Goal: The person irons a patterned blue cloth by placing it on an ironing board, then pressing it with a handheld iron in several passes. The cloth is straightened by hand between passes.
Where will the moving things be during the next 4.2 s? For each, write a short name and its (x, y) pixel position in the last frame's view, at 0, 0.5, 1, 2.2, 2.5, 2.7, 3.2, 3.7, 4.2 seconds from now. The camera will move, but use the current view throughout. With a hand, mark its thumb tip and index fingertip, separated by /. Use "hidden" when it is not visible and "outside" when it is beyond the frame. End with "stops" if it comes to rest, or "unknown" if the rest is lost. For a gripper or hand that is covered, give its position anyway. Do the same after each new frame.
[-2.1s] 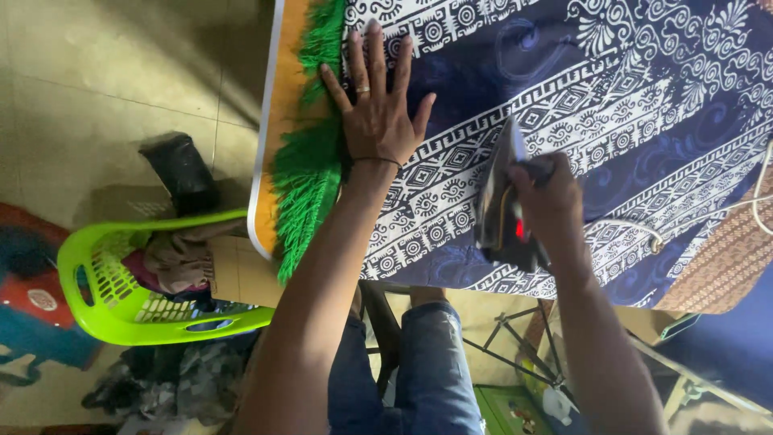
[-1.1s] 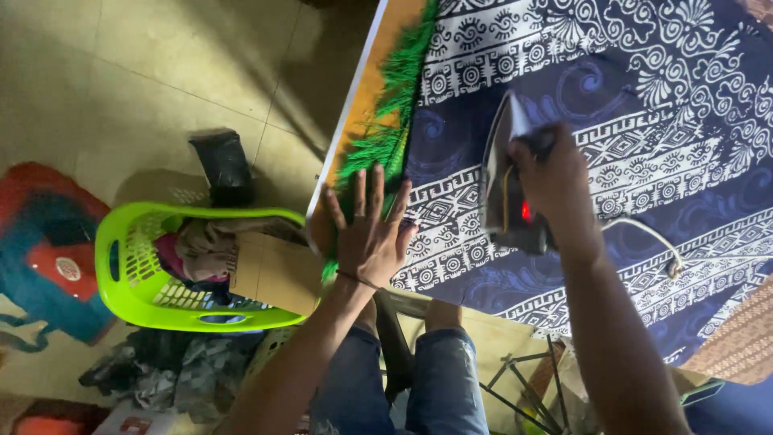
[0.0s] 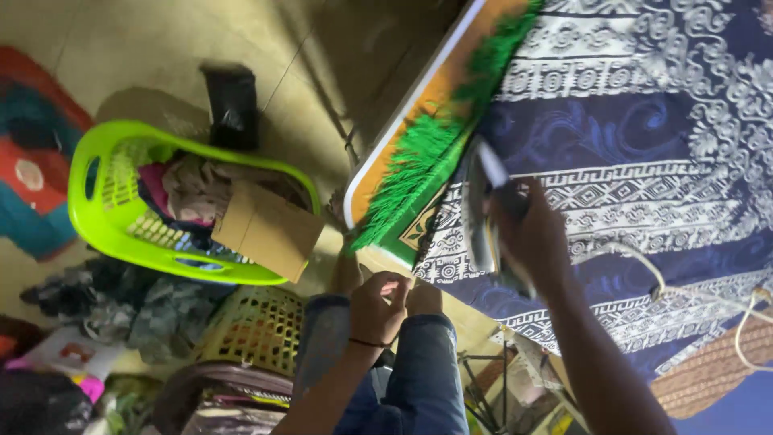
electric clothes iron: (495, 217) (507, 208) (538, 223) (536, 224) (540, 215) (522, 219) (510, 214) (539, 240) (472, 274)
blue and white patterned cloth: (646, 193) (650, 240) (656, 265) (653, 260) (649, 266) (649, 265) (643, 257) (641, 262) (617, 239)
left hand: (409, 281)/(405, 282) (421, 302)/(410, 282) (417, 291)/(416, 288) (430, 260)/(418, 262) (424, 264)/(420, 262) (417, 255)/(411, 260) (413, 253)/(409, 258) (429, 243)/(413, 245) (423, 238)/(412, 238)
right hand: (495, 200)/(507, 192) (503, 199)/(516, 182) (515, 261)/(503, 246) (513, 254)/(506, 242) (523, 246)/(508, 229) (502, 245)/(492, 230) (483, 244)/(470, 229) (533, 235)/(546, 218) (469, 264)/(490, 252)

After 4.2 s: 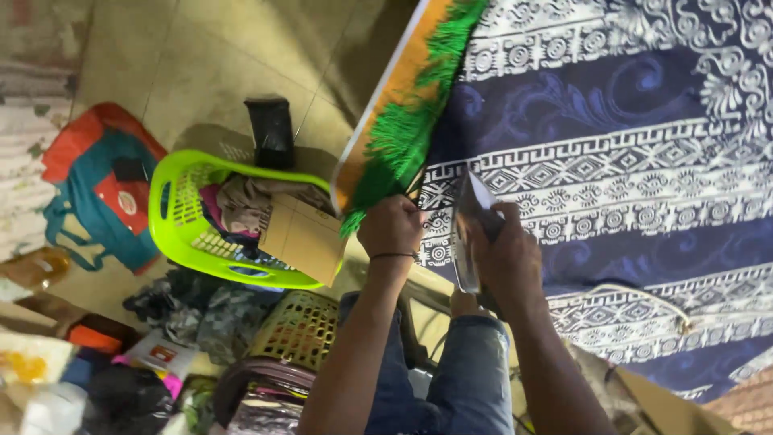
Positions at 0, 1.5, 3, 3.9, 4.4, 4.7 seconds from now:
electric clothes iron: (478, 236) (454, 231) (516, 187) (525, 166) (507, 187) (504, 190)
blue and white patterned cloth: (634, 175) (641, 183) (640, 212) (639, 204) (632, 195) (636, 195)
left hand: (428, 211)/(417, 213) (411, 223)/(400, 219) (432, 239)/(429, 243) (439, 276)/(414, 262) (438, 280)/(436, 276) (439, 281)/(435, 276)
right hand: (473, 225)/(495, 210) (444, 218)/(469, 209) (494, 227)/(488, 212) (540, 169)/(511, 185) (500, 228)/(478, 226) (492, 231)/(475, 229)

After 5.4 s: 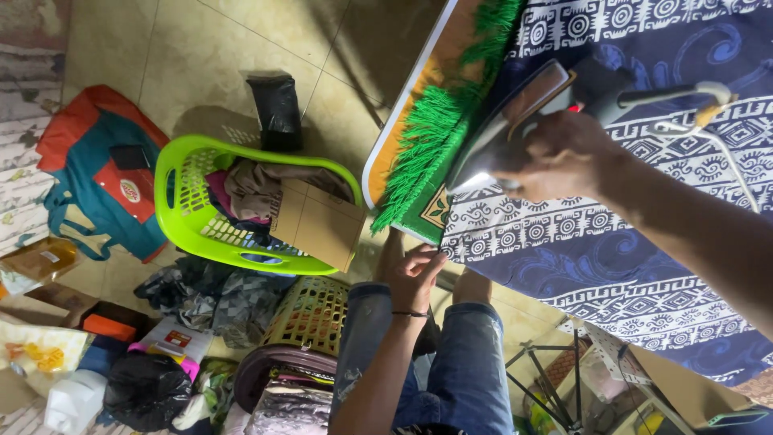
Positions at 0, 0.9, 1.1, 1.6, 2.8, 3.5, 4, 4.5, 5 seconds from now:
electric clothes iron: (531, 130) (531, 195) (499, 205) (479, 203) (481, 234) (480, 229) (501, 200) (586, 56) (492, 159)
blue and white patterned cloth: (670, 169) (681, 160) (681, 160) (681, 160) (689, 155) (697, 144) (703, 155) (706, 173) (684, 147)
left hand: (443, 258)/(440, 259) (434, 254)/(433, 249) (438, 253)/(435, 250) (432, 251)/(422, 242) (445, 173)/(444, 178) (460, 142)/(444, 131) (464, 150)/(454, 150) (484, 199)/(464, 186) (440, 168)/(426, 169)
right hand: (546, 128)/(527, 137) (531, 179)/(552, 154) (503, 182)/(526, 163) (488, 182)/(509, 165) (482, 220)/(500, 208) (476, 225)/(496, 211) (499, 195)/(517, 178) (587, 26)/(610, 0) (492, 147)/(504, 131)

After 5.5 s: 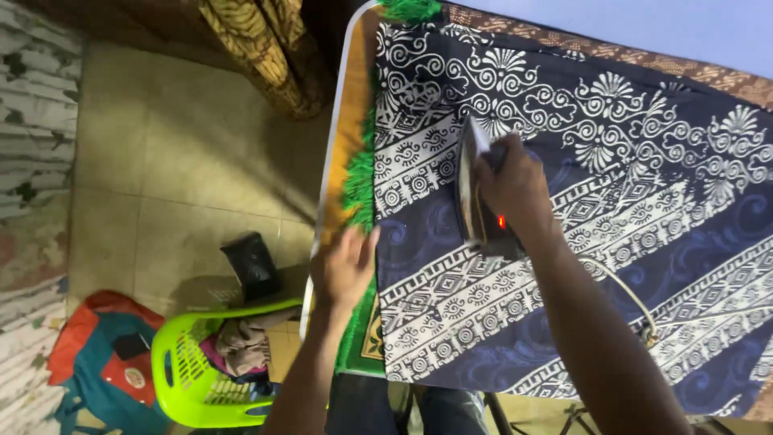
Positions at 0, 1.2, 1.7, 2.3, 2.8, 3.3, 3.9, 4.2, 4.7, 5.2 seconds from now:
electric clothes iron: (487, 191) (414, 125) (400, 66) (385, 268) (398, 125) (392, 298) (392, 142) (400, 243) (389, 65) (429, 207)
blue and white patterned cloth: (574, 236) (555, 192) (518, 173) stops
left hand: (376, 239)/(359, 230) (409, 20)/(400, 15) (342, 28)/(351, 27) (374, 67)/(408, 46) (375, 60)/(399, 49) (368, 51)/(392, 34) (371, 31)/(383, 15) (376, 36)/(379, 16) (360, 34)/(355, 5) (379, 47)/(370, 2)
right hand: (479, 161)/(498, 146) (404, 104)/(422, 88) (393, 28)/(413, 7) (379, 266)/(396, 255) (390, 98)/(410, 87) (385, 302)/(399, 290) (387, 123)/(402, 116) (394, 238)/(411, 226) (378, 32)/(398, 20) (421, 194)/(439, 183)

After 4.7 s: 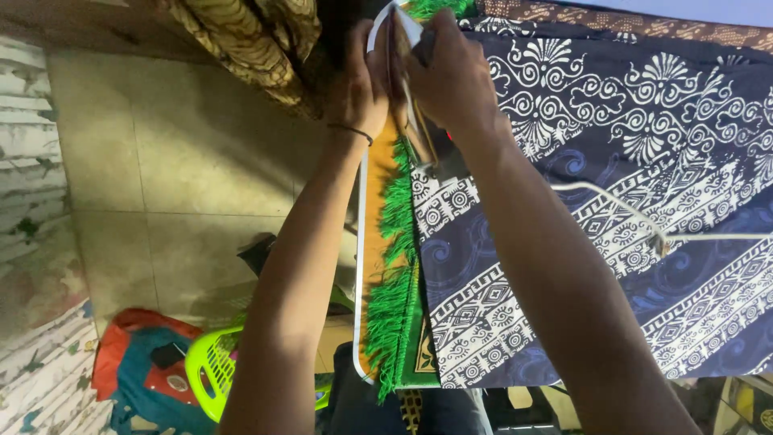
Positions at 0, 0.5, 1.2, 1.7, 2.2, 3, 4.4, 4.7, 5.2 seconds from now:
electric clothes iron: (423, 94) (487, 246) (480, 204) (520, 159) (512, 247) (520, 268) (667, 224) (693, 158) (657, 323)
left hand: (377, 55)/(368, 23) (406, 71)/(391, 23) (450, 106)/(442, 53) (462, 113)/(456, 62) (469, 115)/(456, 61) (467, 129)/(461, 77) (454, 252)/(454, 216) (451, 253)/(453, 217) (444, 242)/(437, 204)
right hand: (406, 60)/(428, 40) (478, 234)/(493, 215) (477, 187)/(496, 171) (521, 133)/(548, 118) (505, 232)/(525, 219) (518, 259)/(524, 250) (681, 195)/(709, 189) (708, 124)/(743, 116) (657, 308)/(676, 296)

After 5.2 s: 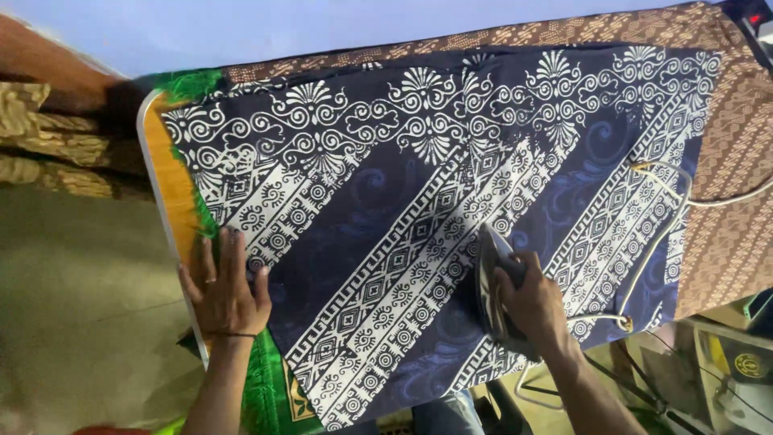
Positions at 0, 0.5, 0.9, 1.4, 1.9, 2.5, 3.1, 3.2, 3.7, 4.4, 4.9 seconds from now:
electric clothes iron: (505, 288) (501, 131) (508, 137) (524, 148) (519, 111) (519, 108) (515, 107) (515, 109) (511, 108) (536, 134) (459, 142)
blue and white patterned cloth: (453, 230) (453, 230) (453, 230) (453, 230) (471, 236) (475, 231) (480, 227) (481, 228) (479, 223) (464, 223) (464, 223)
left hand: (265, 268)/(241, 235) (267, 261)/(236, 227) (278, 259)/(229, 220) (452, 72)/(455, 57) (447, 68)/(448, 70) (443, 76)/(444, 70) (445, 65)/(447, 64) (446, 65)/(446, 65) (446, 64)/(447, 61) (408, 109)/(410, 68) (390, 105)/(402, 68)
right hand: (497, 273)/(515, 257) (487, 102)/(506, 82) (494, 119)/(505, 101) (514, 151)/(514, 132) (508, 109)/(521, 86) (509, 108)/(520, 82) (506, 101)/(513, 79) (506, 105)/(510, 83) (497, 99)/(505, 79) (525, 108)/(540, 98) (458, 116)/(483, 105)

